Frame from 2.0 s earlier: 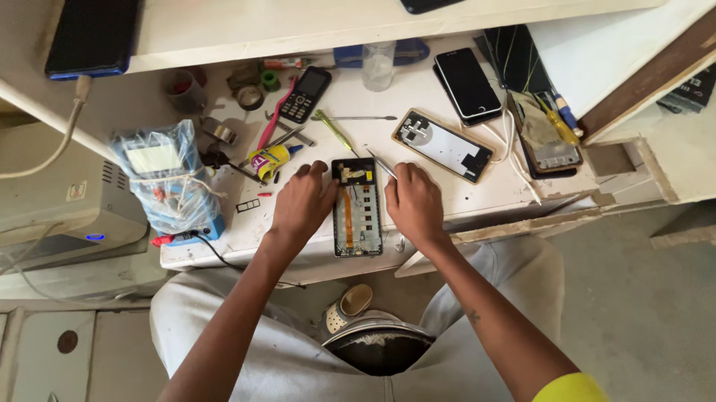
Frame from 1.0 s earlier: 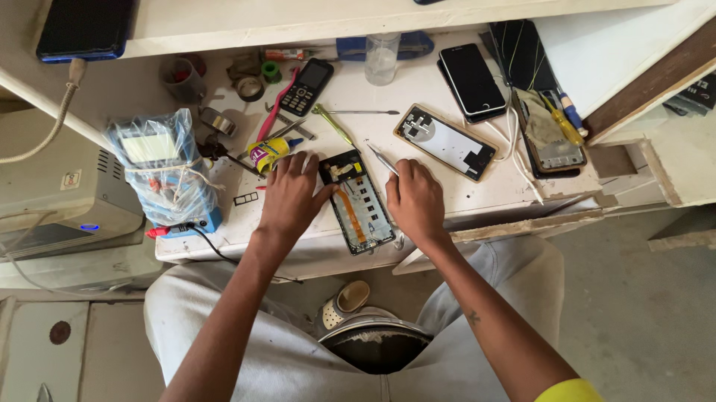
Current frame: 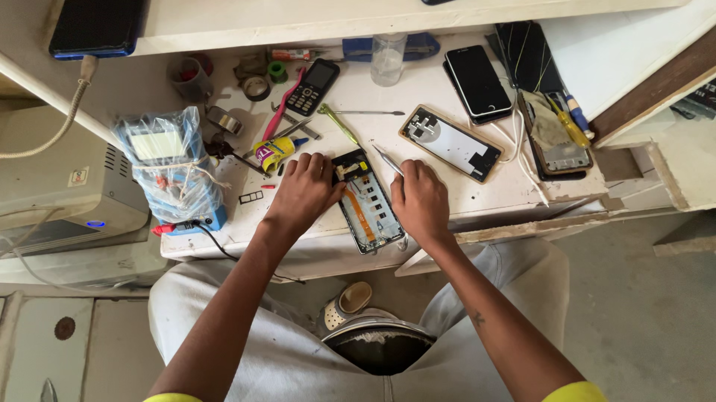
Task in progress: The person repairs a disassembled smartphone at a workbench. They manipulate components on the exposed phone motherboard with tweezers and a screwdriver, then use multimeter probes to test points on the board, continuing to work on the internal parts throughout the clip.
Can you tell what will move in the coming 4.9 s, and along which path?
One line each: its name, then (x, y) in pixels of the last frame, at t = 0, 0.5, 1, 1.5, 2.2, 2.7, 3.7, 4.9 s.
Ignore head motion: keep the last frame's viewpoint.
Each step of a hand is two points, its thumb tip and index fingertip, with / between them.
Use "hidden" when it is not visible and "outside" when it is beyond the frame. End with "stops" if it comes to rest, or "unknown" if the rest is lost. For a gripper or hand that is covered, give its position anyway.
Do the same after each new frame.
black plastic motherboard cover: (349, 164) (349, 163) (339, 145) (338, 140) (339, 139) (337, 137) (334, 133) (408, 121)
left hand: (345, 187)/(326, 158) (340, 177)/(326, 168) (328, 157)/(319, 161) (332, 151)/(322, 155) (331, 151)/(320, 158) (329, 149)/(320, 158) (320, 154)/(318, 154) (330, 158)/(327, 154)

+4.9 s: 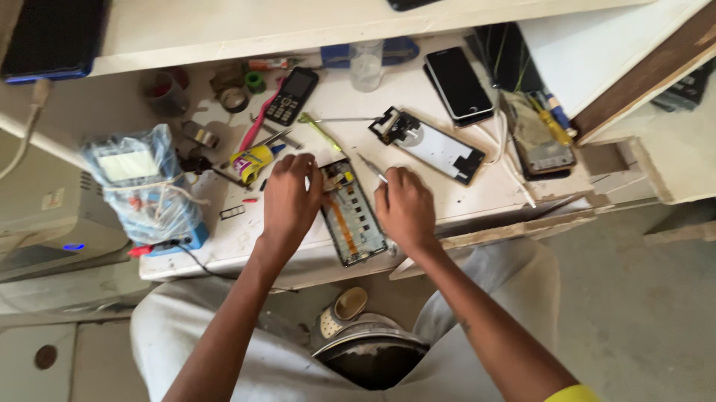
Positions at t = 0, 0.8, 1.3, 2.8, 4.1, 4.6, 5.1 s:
left hand: (314, 167)/(311, 162) outside/(516, 381) (405, 296)/(417, 273) (334, 202)/(308, 168) stops
right hand: (383, 184)/(390, 185) (384, 182)/(391, 181) (385, 183)/(392, 181) (387, 182)/(394, 180) (404, 183)/(408, 172) (392, 389)/outside unknown

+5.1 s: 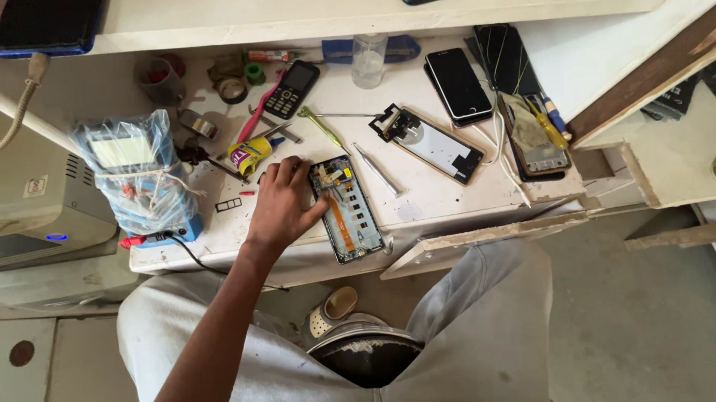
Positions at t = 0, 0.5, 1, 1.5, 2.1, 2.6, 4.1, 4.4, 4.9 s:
silver precision screwdriver: (378, 171) (378, 171) (384, 168) (389, 170) (390, 182) (380, 186) stops
blue plastic-wrapped multimeter: (139, 179) (139, 179) (139, 179) (139, 179) (139, 179) (139, 179) (156, 177) stops
left hand: (327, 199)/(306, 162) (331, 200)/(309, 162) (332, 201)/(310, 163) (328, 194)/(312, 161) (327, 192)/(312, 160) (329, 193)/(313, 160) (189, 207)/(133, 195) (198, 202)/(136, 194) (174, 235)/(166, 226)

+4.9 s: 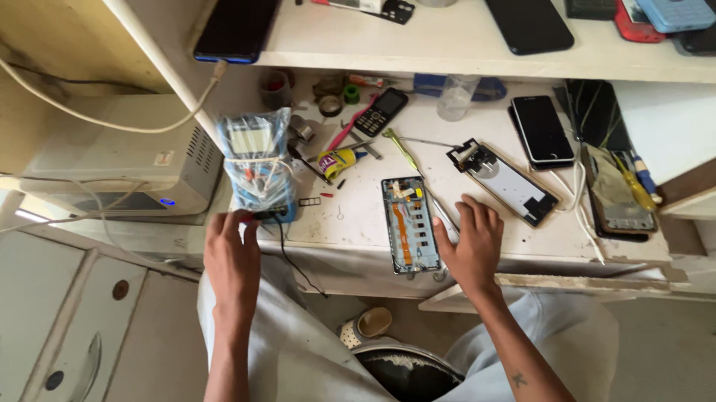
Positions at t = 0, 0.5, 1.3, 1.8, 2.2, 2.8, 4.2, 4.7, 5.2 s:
red multimeter probe with lead: hidden hidden (245, 220) (247, 217) (247, 217) hidden (251, 240) (281, 260) (279, 290)
black multimeter probe with lead: (291, 264) (291, 264) (291, 264) (291, 264) (291, 264) (291, 264) (263, 241) (286, 257) (364, 328)
left hand: (253, 221)/(248, 212) (250, 217)/(246, 219) (272, 217)/(271, 234) (272, 216)/(266, 228) (271, 222)/(266, 230) (264, 225)/(257, 225) (306, 247)/(277, 246) (339, 265)/(329, 258) (333, 312)/(343, 309)
right hand: (436, 220)/(457, 205) (437, 220)/(457, 206) (438, 221)/(455, 208) (442, 220)/(457, 207) (442, 217)/(455, 207) (442, 219)/(456, 207) (443, 220)/(457, 208) (463, 219)/(465, 205) (395, 345)/(402, 310)

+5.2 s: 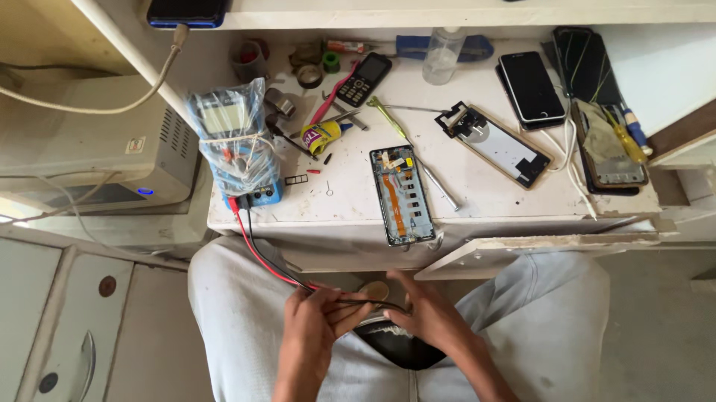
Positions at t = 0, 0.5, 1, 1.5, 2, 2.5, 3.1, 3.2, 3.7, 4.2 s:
red multimeter probe with lead: (274, 271) (273, 267) (280, 278) (300, 271) (510, 255) (504, 196) (401, 244) (397, 263) (354, 246) (368, 249)
black multimeter probe with lead: (364, 301) (351, 297) (308, 285) (404, 288) (549, 273) (547, 194) (421, 248) (402, 252) (435, 269) (433, 241)
left hand: (331, 289)/(341, 285) (315, 284)/(330, 284) (218, 278)/(228, 278) (169, 274)/(181, 276) (304, 280)/(310, 295) (405, 358)/(372, 299) (397, 274)/(386, 239) (394, 276)/(379, 229) (346, 253)/(350, 253) (346, 261)/(365, 245)
right hand: (394, 315)/(399, 281) (355, 326)/(345, 292) (378, 293)/(384, 294) (422, 279)/(423, 278) (538, 275)/(531, 263) (546, 231)/(550, 196) (425, 272)/(422, 240) (414, 282)/(411, 253) (434, 270)/(442, 274) (422, 246)/(417, 233)

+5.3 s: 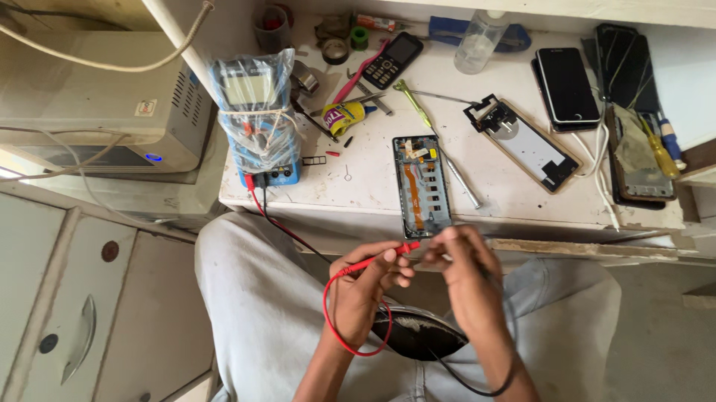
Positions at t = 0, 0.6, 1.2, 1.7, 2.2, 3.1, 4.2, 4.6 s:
red multimeter probe with lead: (386, 256) (372, 256) (269, 235) (254, 166) (238, 161) (244, 137) (265, 130) (267, 128)
black multimeter probe with lead: (468, 252) (435, 273) (419, 280) (400, 286) stops
left hand: (387, 253)/(401, 245) (388, 252)/(398, 255) (273, 197)/(282, 188) (265, 147)/(265, 154) (258, 150)/(258, 153) (257, 140)/(250, 146) (264, 139)/(256, 148) (261, 140)/(256, 145)
right hand: (453, 237)/(441, 241) (450, 255)/(427, 278) (433, 262)/(415, 283) (409, 270)/(394, 293) (406, 270)/(391, 291) (400, 270)/(388, 290) stops

